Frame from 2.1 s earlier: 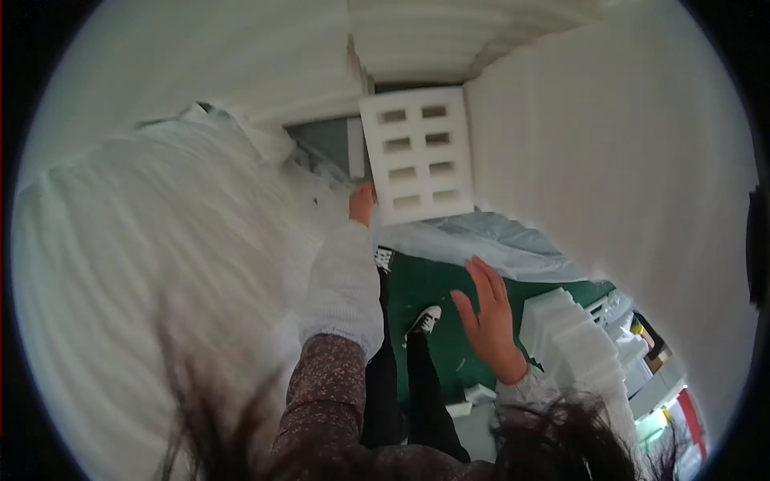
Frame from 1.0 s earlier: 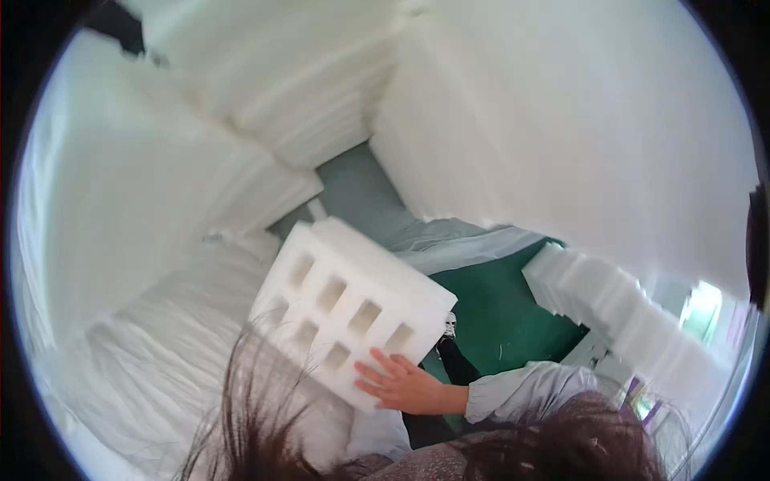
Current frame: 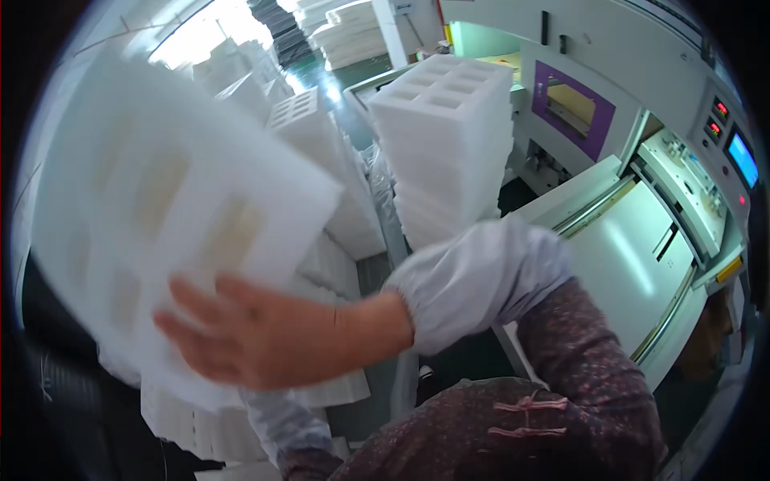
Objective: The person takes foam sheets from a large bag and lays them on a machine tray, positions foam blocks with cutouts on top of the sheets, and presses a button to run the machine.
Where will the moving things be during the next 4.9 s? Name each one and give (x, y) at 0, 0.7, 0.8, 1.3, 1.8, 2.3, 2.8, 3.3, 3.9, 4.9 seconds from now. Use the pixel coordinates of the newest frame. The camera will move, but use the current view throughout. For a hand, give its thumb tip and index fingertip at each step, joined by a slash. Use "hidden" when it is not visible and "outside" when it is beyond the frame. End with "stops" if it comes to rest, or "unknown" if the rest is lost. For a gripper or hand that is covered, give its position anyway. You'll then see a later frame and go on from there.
stack of white foam blocks with cutouts: (180, 216) (418, 67) (420, 69) (414, 31) (453, 39) stops
bunch of white foam sheets: hidden hidden hidden hidden hidden hidden hidden hidden (715, 393) (635, 350)
left hand: (275, 173)/(278, 156) (369, 69)/(376, 68) (363, 71)/(370, 70) (288, 89)/(296, 82) (479, 239)/(495, 243) (626, 386)/(630, 387) (635, 404)/(637, 411) (646, 343)/(648, 348) (699, 329)/(695, 364) (610, 308)/(611, 317)
right hand: (227, 348)/(197, 339) (354, 12)/outside (355, 18)/(373, 10) outside (726, 135)/(727, 117) unknown

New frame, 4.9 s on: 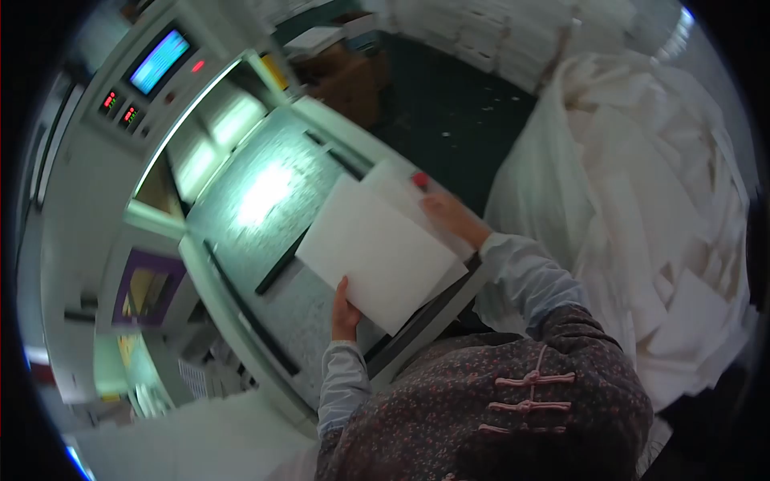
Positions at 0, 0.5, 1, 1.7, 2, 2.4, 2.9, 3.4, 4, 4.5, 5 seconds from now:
bunch of white foam sheets: (383, 247) (375, 238) (310, 260) (308, 337) (256, 331) (248, 298) (263, 302) (257, 340) (274, 338) (283, 354) (270, 345)
white foam sheet: hidden (640, 200) (637, 148) (309, 296) (289, 274) (284, 318) (269, 351) (207, 216) (255, 231) (246, 254) (237, 247)
left hand: (343, 284)/(351, 278) (329, 271)/(342, 259) (299, 296)/(294, 286) (300, 345)/(299, 341) (282, 346)/(281, 346) (269, 331)/(260, 337) (300, 359)/(300, 346) (283, 369)/(278, 366) (298, 374)/(291, 370) (304, 398)/(298, 392) (285, 391)/(286, 381)
right hand: (425, 206)/(425, 209) (572, 186)/(588, 169) (652, 181)/(672, 168) (337, 256)/(333, 221) (342, 248)/(341, 226) (335, 317)/(322, 315) (334, 354)/(316, 351) (238, 225)/(229, 212) (276, 222)/(273, 197) (272, 248)/(267, 228) (268, 293)/(269, 290)

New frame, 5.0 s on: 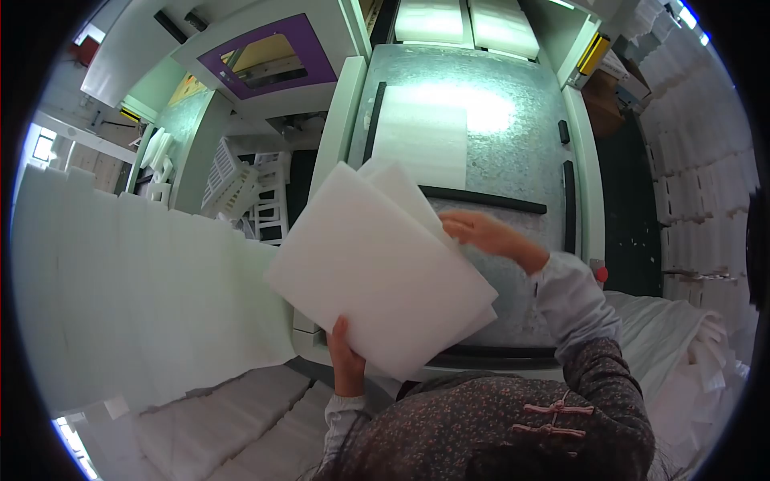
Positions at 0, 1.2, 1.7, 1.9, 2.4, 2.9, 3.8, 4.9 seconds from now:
bunch of white foam sheets: (383, 271) (388, 259) (464, 173) (369, 190) (359, 228) (366, 221) (367, 235) (450, 306)
white foam sheet: hidden (523, 239) (516, 292) (521, 203) (557, 120) (529, 155) stops
left hand: (343, 322)/(352, 310) (391, 311)/(372, 292) (460, 292)/(426, 276) (376, 272)/(336, 266) (338, 283)/(315, 275) (347, 273)/(323, 264) (334, 296)/(313, 283) (407, 308)/(405, 304)
right hand: (446, 229)/(438, 218) (583, 279)/(576, 260) (526, 344)/(501, 340) (588, 293)/(572, 277) (620, 150)/(612, 132) (565, 153)/(566, 136) (531, 175)/(534, 157) (518, 319)/(495, 315)

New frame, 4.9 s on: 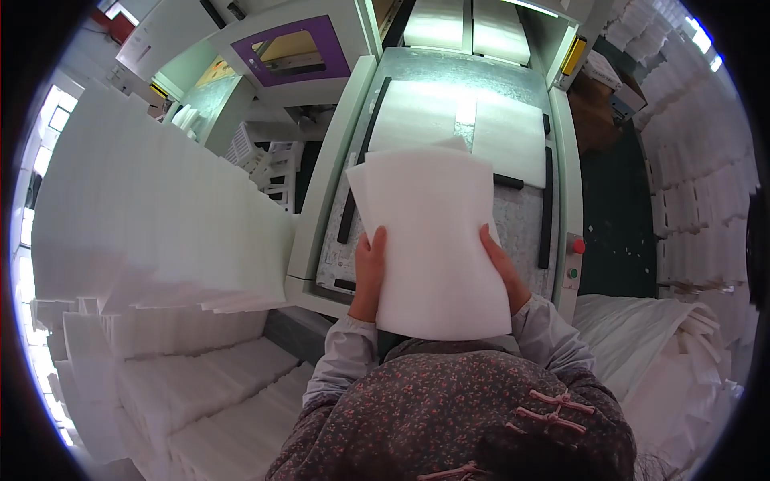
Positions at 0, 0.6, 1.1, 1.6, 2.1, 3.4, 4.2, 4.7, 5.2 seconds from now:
white foam sheet: (436, 243) (426, 235) (402, 229) (391, 229) stops
white foam sheet: hidden (268, 161) (281, 183) (350, 182) (483, 238) (496, 252) (495, 247) (495, 254) (495, 254)
left hand: (385, 233)/(385, 236) (270, 234)/(253, 233) (257, 232)/(247, 229) (299, 203)/(294, 199) (452, 220)/(458, 216) (460, 263)/(468, 255) outside (54, 224)/(35, 215) unknown
right hand: (478, 233)/(460, 235) (484, 238)/(473, 222) (435, 232)/(419, 221) (439, 234)/(428, 218) (523, 246)/(501, 247) (526, 279)/(529, 264) (497, 273)/(498, 255) (485, 249)/(487, 234) (459, 144)/(457, 130)

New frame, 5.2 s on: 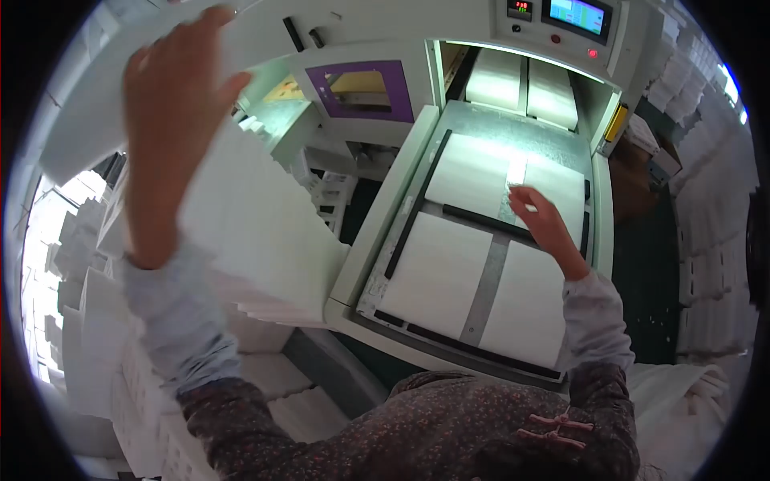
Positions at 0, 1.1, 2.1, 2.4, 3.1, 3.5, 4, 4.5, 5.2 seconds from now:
white foam block with cutouts: (132, 90) (472, 163) (474, 164) (478, 162) (470, 167) stops
white foam block with cutouts: hidden hidden hidden hidden (180, 111) (159, 127) (577, 119) (572, 177) (560, 194)
left hand: (220, 77)/(232, 13) (436, 176)/(431, 180) (457, 173)/(458, 154) (472, 179)/(468, 163) (380, 109)/(364, 79) (159, 160)/(134, 152) (580, 219)/(594, 187) (547, 185)/(539, 184) (539, 199)/(530, 198)
right hand: (514, 205)/(512, 192) (492, 185)/(496, 188) (493, 188)/(502, 185) (498, 186)/(509, 185) (493, 218)/(495, 200) (508, 216)/(510, 192) (592, 194)/(591, 179) (603, 205)/(595, 207) (583, 220)/(585, 224)

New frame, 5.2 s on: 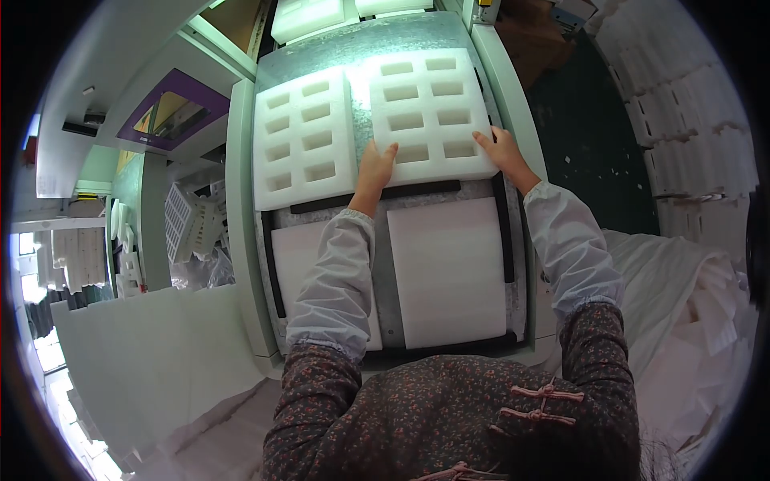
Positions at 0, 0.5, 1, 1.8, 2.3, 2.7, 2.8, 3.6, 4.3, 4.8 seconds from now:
white foam block with cutouts: (431, 114) (431, 114) (430, 111) (431, 117) (415, 112) (428, 112) stops
white foam block with cutouts: (75, 367) (75, 367) (75, 367) (75, 367) (75, 367) (75, 367) (75, 367) (153, 346) (286, 305) (318, 282)
left hand: (396, 146)/(386, 145) (392, 118)/(385, 116) (383, 116)/(380, 111) (401, 117)/(399, 103) (416, 139)/(412, 115) (408, 109)/(378, 82) (365, 138)/(320, 108) (119, 423)/(99, 421) (355, 395)/(337, 385) (281, 341)/(281, 329)
right hand: (477, 138)/(484, 137) (480, 139)/(488, 115) (465, 126)/(468, 104) (463, 83)/(463, 69) (460, 84)/(466, 68) (469, 92)/(474, 70) (479, 122)/(486, 94) (373, 388)/(349, 373) (342, 364)/(342, 332) (353, 329)/(357, 309)

